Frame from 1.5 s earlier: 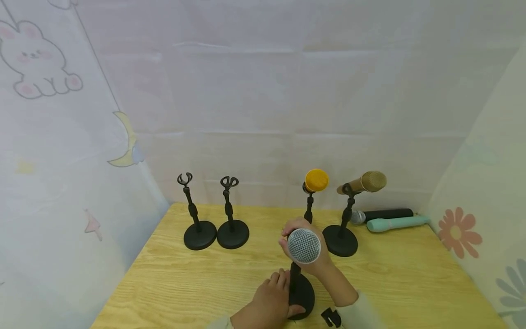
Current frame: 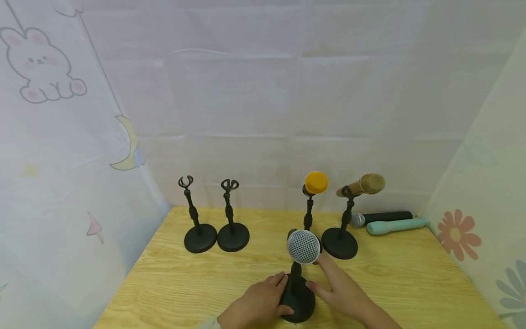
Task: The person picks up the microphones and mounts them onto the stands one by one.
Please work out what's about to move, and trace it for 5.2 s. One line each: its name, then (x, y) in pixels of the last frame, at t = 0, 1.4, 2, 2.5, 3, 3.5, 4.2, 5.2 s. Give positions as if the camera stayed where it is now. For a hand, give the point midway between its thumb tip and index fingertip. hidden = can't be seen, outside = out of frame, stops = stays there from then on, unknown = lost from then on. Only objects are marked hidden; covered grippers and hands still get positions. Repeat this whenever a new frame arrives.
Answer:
silver mesh-head microphone: (303, 246) (303, 246) (303, 246) (293, 238) (284, 227) (276, 216) (271, 203) (267, 189)
black round-base microphone stand: (295, 281) (294, 283) (294, 283) (288, 276) (281, 266) (275, 256) (272, 245) (269, 231)
left hand: (297, 297) (297, 297) (297, 297) (290, 289) (284, 280) (278, 270) (275, 260) (273, 245)
right hand: (310, 268) (304, 299) (305, 302) (298, 294) (292, 285) (286, 275) (281, 263) (276, 247)

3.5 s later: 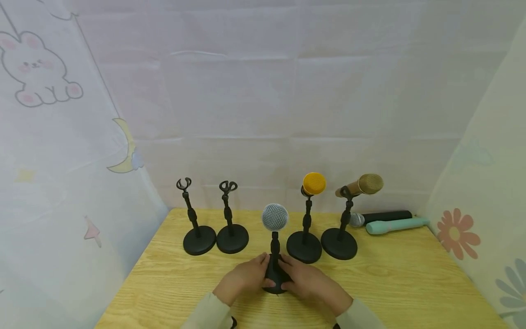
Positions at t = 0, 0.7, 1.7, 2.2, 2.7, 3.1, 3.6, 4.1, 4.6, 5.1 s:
silver mesh-head microphone: (275, 218) (269, 204) (265, 190) stops
black round-base microphone stand: (275, 258) (271, 247) (268, 232) (267, 228) stops
left hand: (278, 272) (275, 261) (272, 246) (272, 243) (272, 241) (272, 241) (271, 243) (259, 245) (237, 241) (235, 236)
right hand: (285, 276) (280, 265) (275, 249) (275, 245) (276, 244) (276, 243) (277, 244) (284, 255) (305, 256) (333, 254)

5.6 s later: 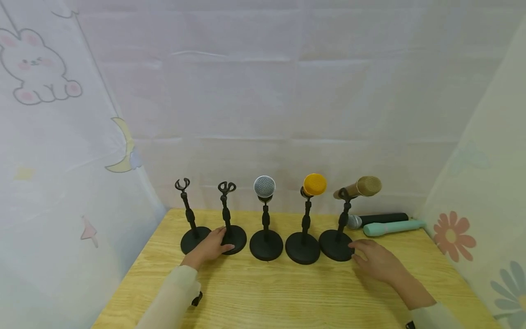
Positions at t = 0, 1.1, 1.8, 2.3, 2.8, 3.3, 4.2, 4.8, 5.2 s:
black round-base microphone stand: (228, 223) (228, 226) (227, 232) (228, 236) (229, 241) (232, 246) (238, 254) (244, 260) (249, 264)
mint green microphone: (393, 227) (393, 227) (392, 227) (393, 228) (396, 236) (398, 242) (403, 237) (394, 235) (389, 237)
left hand: (234, 237) (235, 241) (235, 248) (235, 252) (237, 259) (239, 264) (245, 274) (251, 280) (256, 283)
right hand: (357, 254) (393, 240) (398, 233) (397, 230) (398, 236) (403, 239) (408, 240) (404, 244) (399, 246)

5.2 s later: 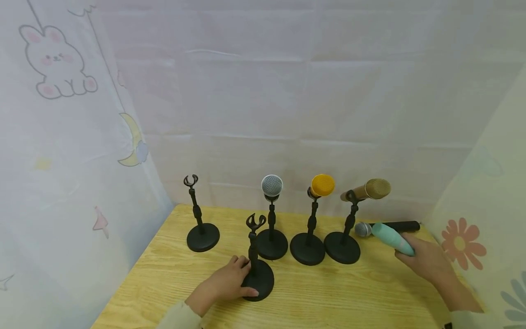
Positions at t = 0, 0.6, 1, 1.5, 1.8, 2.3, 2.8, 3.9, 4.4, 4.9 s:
black round-base microphone stand: (254, 262) (266, 270) (272, 273) (279, 278) (283, 281) (290, 284) (295, 286) (298, 290) stops
mint green microphone: (396, 240) (385, 242) (376, 242) (369, 242) (364, 243) (357, 242) (351, 240) (338, 239) (328, 241) (317, 245)
left hand: (260, 281) (271, 288) (277, 291) (284, 296) (288, 300) (295, 304) (299, 308) (303, 313) stops
right hand: (406, 251) (390, 248) (381, 248) (370, 245) (366, 244) (358, 244) (350, 240) (330, 239) (319, 239) (309, 241)

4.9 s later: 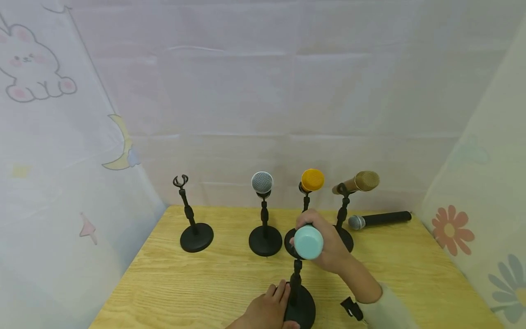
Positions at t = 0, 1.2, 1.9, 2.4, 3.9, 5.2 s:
mint green microphone: (308, 241) (301, 246) (299, 248) (301, 249) (300, 257) (301, 258)
right hand: (300, 237) (292, 238) (290, 239) (292, 238) (293, 243) (288, 249)

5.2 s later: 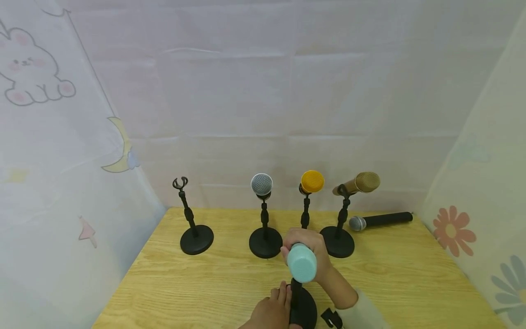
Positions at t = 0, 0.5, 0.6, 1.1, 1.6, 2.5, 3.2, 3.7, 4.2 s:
right hand: (288, 251) (289, 252) (289, 251) (289, 250) (293, 246) (316, 266) (309, 287) (307, 309) (305, 313)

